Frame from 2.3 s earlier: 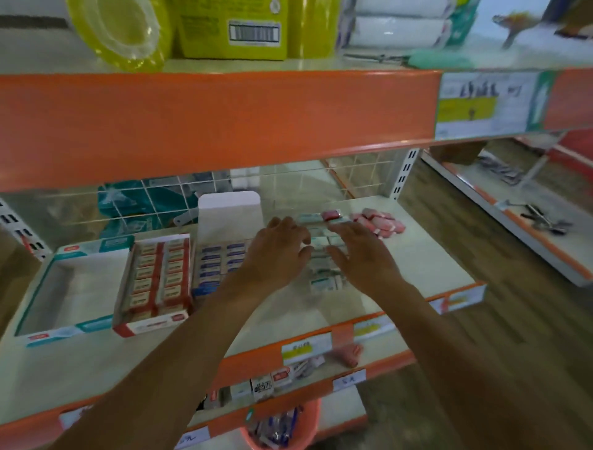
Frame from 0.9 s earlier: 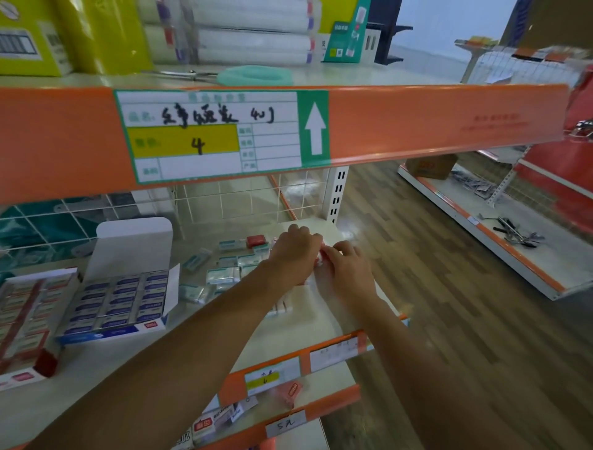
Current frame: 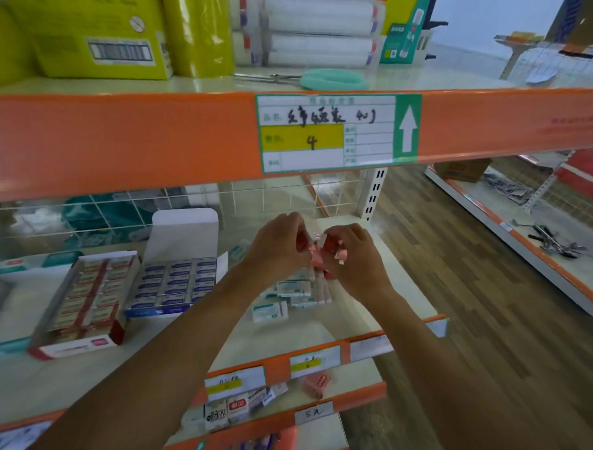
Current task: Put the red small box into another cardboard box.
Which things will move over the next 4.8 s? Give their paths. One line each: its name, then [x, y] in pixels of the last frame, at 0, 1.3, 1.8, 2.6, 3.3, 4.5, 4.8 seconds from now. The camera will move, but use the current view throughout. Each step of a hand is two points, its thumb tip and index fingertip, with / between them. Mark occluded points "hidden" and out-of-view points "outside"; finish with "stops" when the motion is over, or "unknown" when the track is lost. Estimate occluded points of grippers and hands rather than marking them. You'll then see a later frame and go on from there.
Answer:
small red box: [307, 241] [120, 268] [52, 300] [59, 327] [60, 331] [58, 336] [58, 336]
small red box: [337, 251] [165, 260] [95, 290] [80, 322] [91, 323] [95, 330] [95, 330]
left hand: [312, 252]/[303, 233] [135, 273]/[126, 256] [73, 308]/[66, 287] [60, 331]/[74, 316] [55, 325]/[74, 319] [267, 248]/[270, 243] [310, 253]/[313, 248]
right hand: [321, 252]/[325, 236] [164, 274]/[160, 253] [75, 307]/[83, 275] [83, 336]/[68, 316] [83, 332]/[87, 319] [308, 261]/[310, 242] [349, 275]/[345, 258]

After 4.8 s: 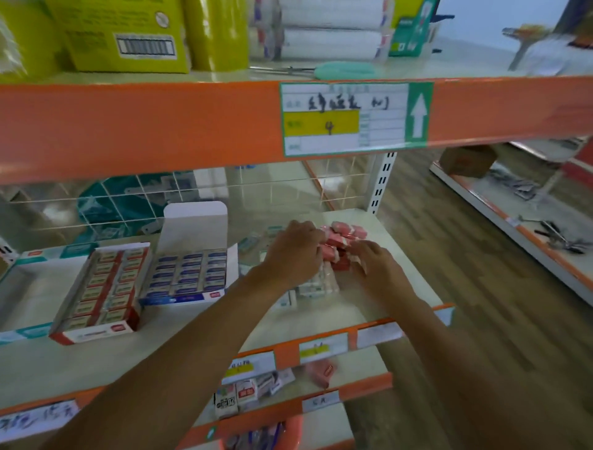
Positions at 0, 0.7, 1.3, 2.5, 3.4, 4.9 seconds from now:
small red box: hidden [336, 260] [319, 248] [167, 258] [91, 253] [108, 253]
small red box: hidden [356, 256] [350, 252] [216, 254] [105, 251] [130, 249]
left hand: [318, 243]/[321, 239] [335, 262]/[334, 248] [325, 257]/[320, 238] [169, 266]/[167, 247] [97, 257]/[90, 249] [106, 250]/[111, 247]
right hand: [356, 266]/[351, 249] [347, 270]/[354, 256] [338, 257]/[343, 240] [200, 256]/[204, 233] [116, 258]/[123, 246] [124, 256]/[133, 248]

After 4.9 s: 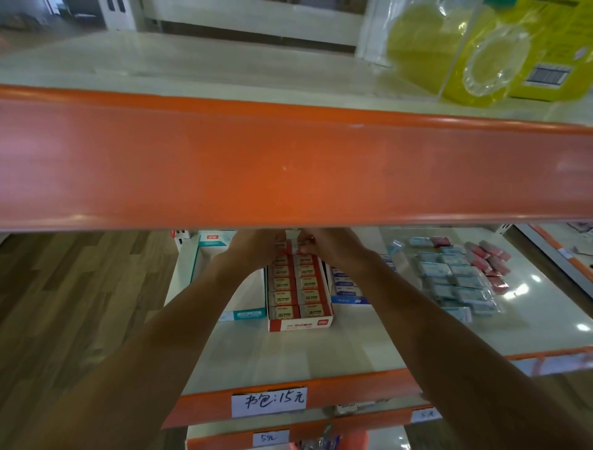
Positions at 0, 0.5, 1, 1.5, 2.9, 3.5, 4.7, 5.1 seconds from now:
small red box: hidden hidden hidden hidden [480, 247] [405, 243] [283, 253] [283, 254]
small red box: hidden hidden hidden hidden [497, 256] [443, 247] [311, 248] [306, 252]
left hand: [281, 242]/[282, 239] [342, 229]/[336, 220] [460, 244]/[450, 236] [495, 262]/[491, 256] [483, 261]/[479, 240] [402, 250]/[408, 234] [291, 257]/[289, 247] [285, 253]/[285, 251]
right hand: [299, 251]/[302, 243] [352, 238]/[351, 216] [476, 258]/[469, 242] [516, 274]/[505, 261] [495, 263]/[493, 247] [443, 260]/[438, 237] [306, 257]/[307, 236] [303, 259]/[304, 247]

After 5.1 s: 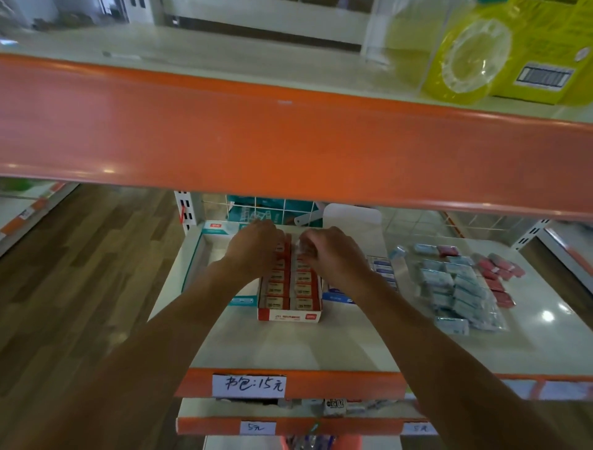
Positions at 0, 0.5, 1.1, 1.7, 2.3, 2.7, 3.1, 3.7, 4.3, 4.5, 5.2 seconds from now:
small red box: hidden hidden hidden hidden hidden hidden [521, 319] [529, 318] [517, 282] [479, 267] [362, 258]
small red box: hidden hidden hidden hidden hidden hidden [521, 305] [530, 307] [536, 286] [503, 277] [400, 262]
left hand: [282, 246]/[283, 245] [282, 243]/[281, 241] [286, 245]/[286, 233] [398, 252]/[393, 235] [512, 287]/[500, 275] [525, 298]/[515, 293] [540, 321]/[522, 306] [537, 321]/[523, 306] [516, 295]/[518, 277] [481, 282]/[487, 263] [361, 268]/[365, 254]
right hand: [300, 253]/[302, 242] [299, 254]/[306, 249] [300, 252]/[305, 244] [405, 253]/[407, 236] [511, 295]/[502, 278] [518, 305]/[502, 295] [523, 310]/[523, 307] [525, 320]/[516, 296] [525, 293]/[529, 276] [488, 281]/[499, 272] [385, 258]/[397, 261]

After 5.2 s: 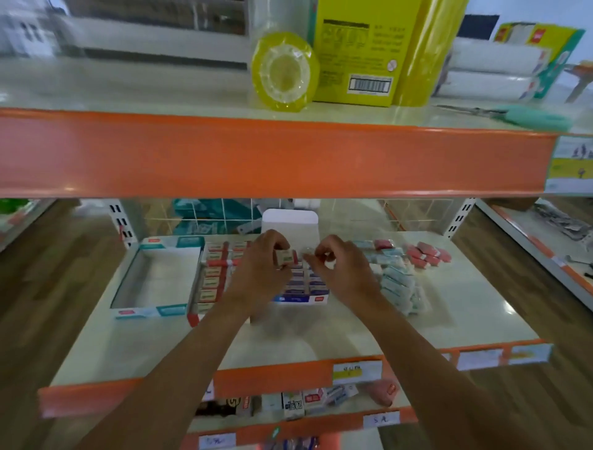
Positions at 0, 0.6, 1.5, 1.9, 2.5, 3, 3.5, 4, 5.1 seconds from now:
small red box: [285, 257] [220, 259] [214, 265] stops
small red box: [321, 257] [257, 257] [237, 265] stops
left hand: [286, 267]/[287, 253] [226, 262]/[228, 246] [211, 262]/[212, 260] [215, 265]/[214, 257] [254, 239]/[250, 234] [365, 253]/[360, 249] [426, 255]/[421, 252] [444, 247]/[435, 247] [386, 265]/[390, 247]
right hand: [307, 255]/[319, 257] [240, 258]/[252, 253] [231, 268]/[235, 258] [231, 268]/[234, 260] [284, 251]/[288, 235] [397, 265]/[397, 247] [439, 269]/[440, 248] [447, 262]/[441, 254] [406, 266]/[404, 243]

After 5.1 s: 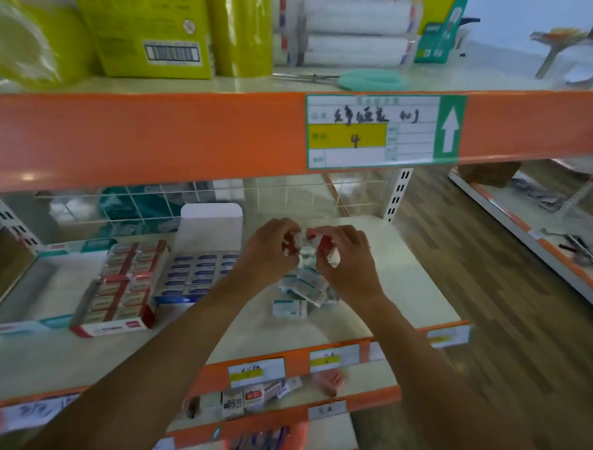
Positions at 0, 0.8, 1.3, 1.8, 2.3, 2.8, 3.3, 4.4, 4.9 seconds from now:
small red box: [291, 243] [192, 259] [132, 263] [102, 278] [106, 285] [103, 285] hidden [107, 284] [107, 284]
small red box: [328, 249] [236, 254] [178, 260] [130, 270] [135, 281] [132, 282] [137, 280] stops
left hand: [297, 256]/[300, 237] [194, 264]/[195, 250] [143, 273]/[138, 256] [108, 282]/[117, 266] [105, 284]/[113, 267] [107, 278]/[113, 266] [129, 255]/[131, 247] [327, 249]/[326, 239] [349, 236]/[350, 225]
right hand: [321, 255]/[317, 231] [237, 266]/[230, 239] [172, 273]/[170, 253] [115, 281]/[126, 257] [126, 289]/[129, 267] [129, 285]/[139, 275] [160, 262]/[167, 245] [360, 268]/[362, 249] [360, 254]/[362, 235]

